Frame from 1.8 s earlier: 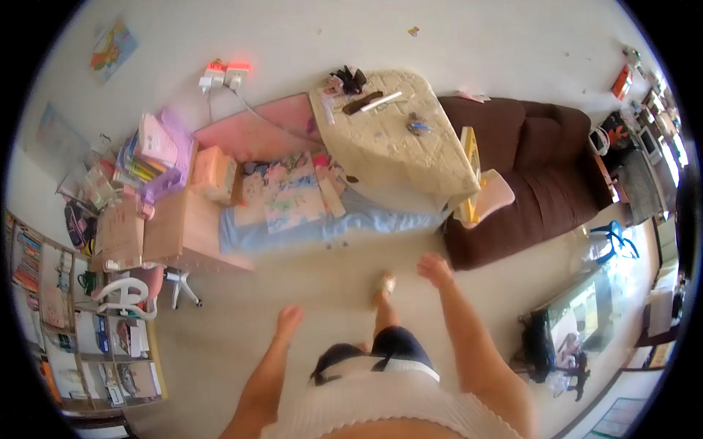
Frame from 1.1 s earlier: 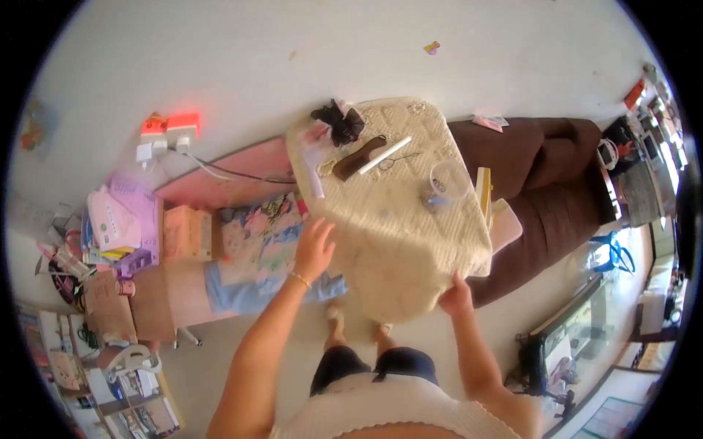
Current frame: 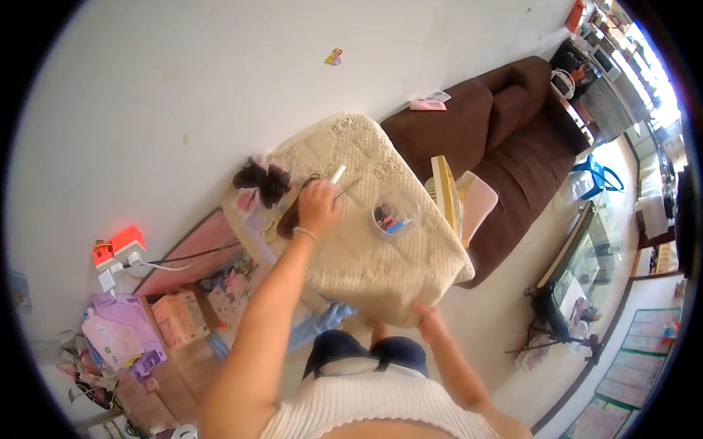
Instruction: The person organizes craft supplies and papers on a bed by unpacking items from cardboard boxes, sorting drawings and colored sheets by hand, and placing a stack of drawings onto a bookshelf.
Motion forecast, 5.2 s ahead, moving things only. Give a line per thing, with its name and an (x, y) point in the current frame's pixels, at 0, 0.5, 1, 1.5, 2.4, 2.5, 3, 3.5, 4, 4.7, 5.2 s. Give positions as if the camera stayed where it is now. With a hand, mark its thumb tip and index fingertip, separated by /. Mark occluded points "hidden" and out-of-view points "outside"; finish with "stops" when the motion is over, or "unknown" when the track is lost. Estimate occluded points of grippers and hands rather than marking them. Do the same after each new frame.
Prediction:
clear plastic jar of hair clips: (394, 215) (394, 215) (394, 215) (399, 219) (403, 110) stops
brown wooden comb: (293, 214) (293, 214) (305, 190) (304, 205) stops
white stick: (333, 181) (309, 180) (339, 205) stops
thin black hair loop tool: (347, 188) (367, 193) (391, 200) (423, 210) (393, 97) (394, 98) (397, 102) (397, 102) (397, 102) hidden hidden
cream quilted cover: (357, 219) (354, 221) (354, 222) (350, 216) (373, 223) (376, 221) (373, 214) (359, 221) (350, 213) stops
left hand: (334, 198)/(334, 185) (295, 181)/(296, 176) (303, 194)/(301, 186) (399, 212)/(402, 203) (409, 108)/(408, 107) (411, 111)/(410, 109) (334, 157)/(331, 141) (247, 227)/(239, 229) (252, 226)/(240, 230) (264, 222)/(252, 221) (270, 235)/(254, 227)
right hand: (415, 303)/(413, 296) (411, 299)/(410, 292) (412, 299)/(412, 291) (410, 296)/(411, 288) (419, 299)/(415, 294) (422, 299)/(419, 292) (463, 254)/(447, 251) (463, 252)/(449, 244) (465, 249)/(453, 242) (469, 248)/(456, 239) (477, 248)/(465, 243)

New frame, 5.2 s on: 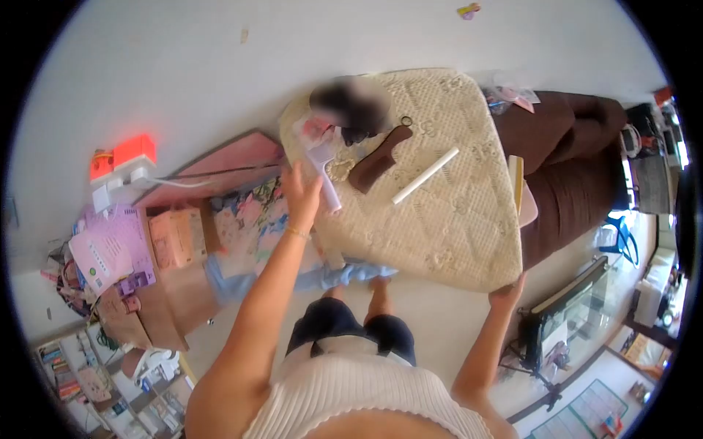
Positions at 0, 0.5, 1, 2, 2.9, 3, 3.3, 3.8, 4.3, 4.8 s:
brown wooden comb: (378, 160) (388, 153) (401, 136) (401, 136) (401, 136) (401, 136) (401, 136) hidden hidden hidden
white stick: (425, 176) (425, 176) (431, 131) (464, 393) hidden hidden hidden hidden hidden hidden
white power strip: (327, 250) (327, 250) (327, 250) (327, 250) (327, 250) (327, 250) (327, 250) (327, 250) (381, 262) (382, 262)
left hand: (317, 179)/(299, 163) (370, 172)/(363, 155) (324, 162)/(322, 143) (428, 287)/(436, 277) (404, 353)/(408, 348) (381, 345)/(385, 340) (321, 314)/(323, 309) (321, 259)/(326, 246) (351, 251)/(358, 244) (359, 220)/(358, 213)
right hand: (523, 272)/(513, 261) (430, 223)/(429, 197) (422, 159)/(418, 146) (457, 401)/(456, 399) (430, 357)/(428, 352) (426, 346)/(424, 342) (391, 310)/(395, 301) (371, 268)/(374, 265) (409, 252)/(410, 246) (403, 269)/(404, 258)

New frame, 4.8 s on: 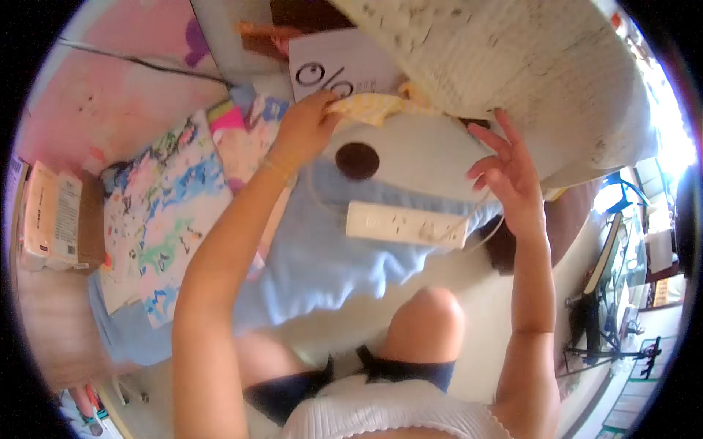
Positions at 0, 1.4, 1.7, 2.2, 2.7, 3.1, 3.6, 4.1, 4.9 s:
white power strip: (406, 225) (406, 225) (406, 225) (406, 225) (406, 225) (406, 225) (406, 225) (406, 225) (431, 195)
yellow and white striped cloth: (379, 106) (343, 139) (343, 139) (343, 139) (411, 121) (438, 79) (190, 231) (243, 225) (229, 226)
open white cardboard box with percent logo: (335, 60) (328, 54) (303, 52) (119, 191) (122, 246) stops
left hand: (336, 115)/(332, 101) (258, 31)/(269, 27) (212, 19)/(215, 21) (50, 259)/(54, 248) (91, 341)/(87, 329) (292, 300)/(275, 270) (201, 261)/(189, 239) (245, 251)/(235, 241) (228, 255)/(216, 244)
right hand: (489, 170)/(478, 142) (443, 178)/(431, 154) (402, 74)/(400, 72) (165, 190)/(169, 123) (402, 98)/(400, 77) (455, 41)/(446, 36) (366, 137)/(354, 118) (418, 96)/(412, 85) (451, 206)/(419, 161)

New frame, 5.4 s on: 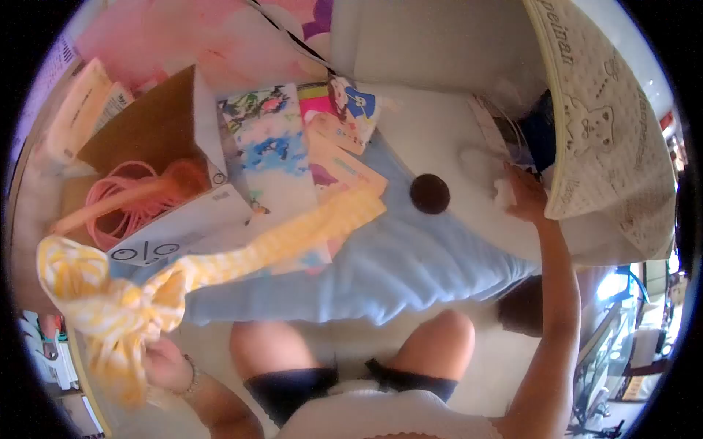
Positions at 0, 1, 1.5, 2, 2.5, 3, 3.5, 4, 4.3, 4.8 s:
white power strip: (510, 194) (510, 231) stops
yellow and white striped cloth: (137, 302) (218, 325) stops
open white cardboard box with percent logo: (159, 187) (159, 187) (159, 187) (159, 187) (157, 179) (142, 195) (226, 109) (221, 119) stops
small green-ended box: hidden hidden hidden (48, 98) (145, 219) hidden hidden hidden hidden hidden
stacked peach tissue packs: (86, 110) (86, 110) (86, 110) (86, 110) (86, 110) (86, 110) (86, 110) (85, 132) (88, 118) (79, 135)
left hand: (151, 329)/(132, 321) (29, 209)/(31, 200) (52, 121)/(45, 124) unknown
right hand: (514, 208)/(511, 165) (273, 217)/(268, 160) (240, 219)/(247, 157) (306, 215)/(303, 173) (183, 176)/(203, 137) (194, 228)/(166, 166) (299, 85)/(296, 63) (252, 169)/(247, 145) (279, 201)/(265, 183) (316, 239)/(305, 221)

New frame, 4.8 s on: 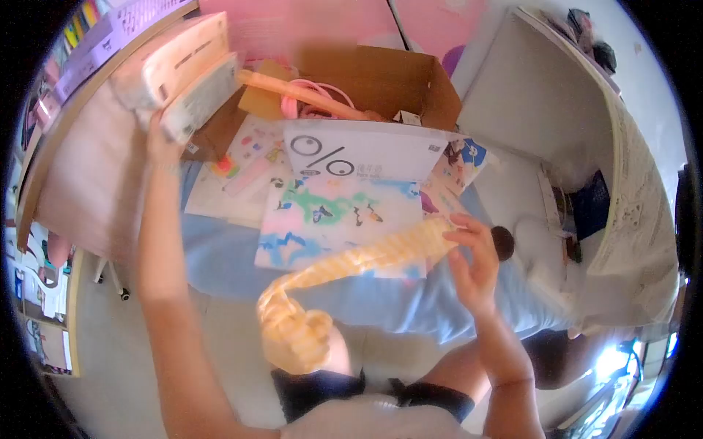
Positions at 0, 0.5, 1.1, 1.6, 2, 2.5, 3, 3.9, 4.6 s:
stacked peach tissue packs: (181, 77) (127, 238) (523, 221) (539, 174) (553, 169) (559, 151) (551, 156) stops
brown parcel with shipping label: (214, 134) (214, 134) (214, 134) (214, 134) (214, 134) (214, 134) (214, 134) (186, 117) (444, 225)
left hand: (162, 105)/(172, 97) (111, 299)/(119, 275) (440, 232)/(440, 219) (522, 170)/(515, 164) (534, 169)/(525, 143) (531, 183)/(519, 143) (179, 150)/(182, 143) (143, 150)/(163, 138) (317, 225)/(352, 200)
right hand: (454, 253)/(451, 237) (432, 277)/(438, 245) (550, 272)/(592, 234) (567, 205)/(582, 190) (553, 209)/(563, 190) (535, 175)/(540, 149) (531, 181)/(534, 154) (523, 275)/(533, 250) (526, 282)/(530, 252)

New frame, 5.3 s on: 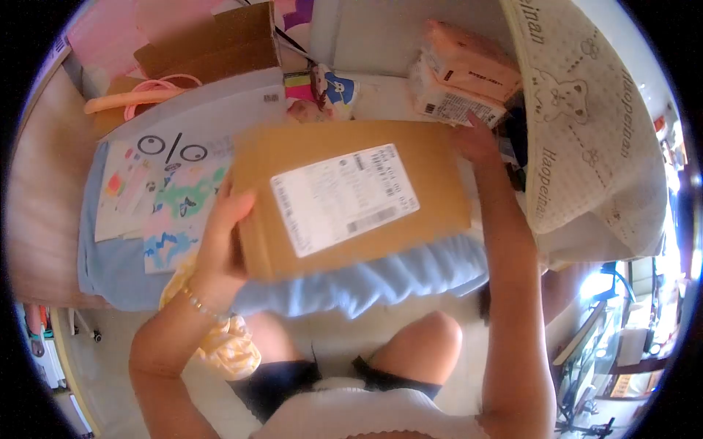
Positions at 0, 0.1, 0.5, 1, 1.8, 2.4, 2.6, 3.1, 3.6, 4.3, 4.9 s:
stacked peach tissue packs: (467, 77) (467, 77) (459, 77) (461, 77) (479, 67) (510, 74) (505, 70) (497, 72) (499, 74) (483, 61) (473, 39)
brown parcel with shipping label: (351, 198) (328, 200) (320, 202) (311, 204) (356, 190) (444, 114) (455, 106) (457, 110) (457, 111) (454, 97) (441, 88)
left hand: (247, 196)/(265, 167) (224, 206)/(245, 177) unknown
right hand: (469, 111)/(452, 112) (465, 97)/(446, 102) (459, 78)/(448, 89) (456, 81)/(452, 83) (468, 60)/(450, 57) (530, 65)/(516, 67) (525, 73)/(512, 73) (493, 60)/(484, 66) (518, 108)/(523, 113) (496, 80)/(523, 59) (466, 55)/(487, 13)

